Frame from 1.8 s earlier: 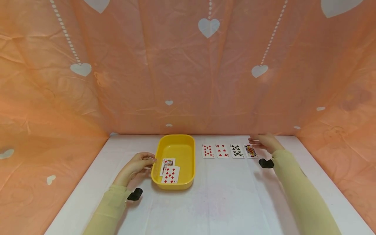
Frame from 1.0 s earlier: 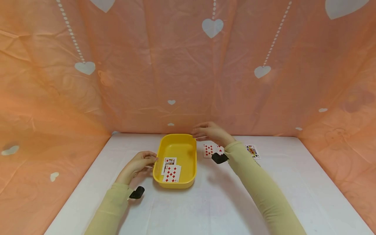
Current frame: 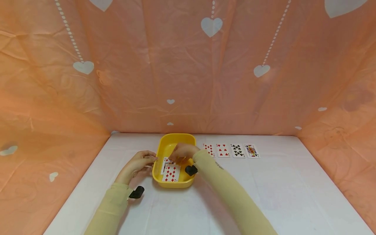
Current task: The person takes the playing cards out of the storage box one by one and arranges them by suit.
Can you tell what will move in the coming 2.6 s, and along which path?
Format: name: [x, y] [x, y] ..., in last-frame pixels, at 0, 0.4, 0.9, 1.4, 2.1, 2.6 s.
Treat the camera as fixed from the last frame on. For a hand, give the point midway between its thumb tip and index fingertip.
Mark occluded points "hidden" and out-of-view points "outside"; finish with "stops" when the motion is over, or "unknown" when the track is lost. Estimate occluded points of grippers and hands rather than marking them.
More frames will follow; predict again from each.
nine of diamonds playing card: [171, 173] [171, 174] [170, 172] [170, 170] [173, 158] hidden
right hand: [169, 161] [171, 165] [171, 165] [171, 162] [175, 151] unknown

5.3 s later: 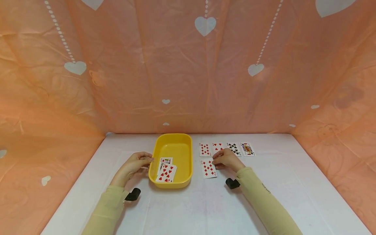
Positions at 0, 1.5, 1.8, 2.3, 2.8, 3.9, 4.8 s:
right hand: [210, 161] [178, 137] [170, 143] [166, 154] [165, 162] [167, 165] unknown

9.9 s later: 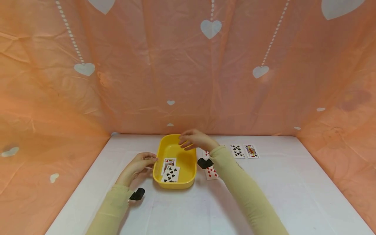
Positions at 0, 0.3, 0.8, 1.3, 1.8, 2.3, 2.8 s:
eight of clubs playing card: [170, 174] [170, 174] [170, 174] [171, 174] [170, 172] [168, 163] hidden
right hand: [177, 139] [170, 145] [171, 157] [169, 166] [172, 166] [172, 158] unknown

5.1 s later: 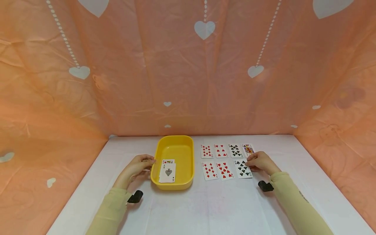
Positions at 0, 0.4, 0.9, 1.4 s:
right hand: [244, 165] [244, 163] [241, 147] unknown

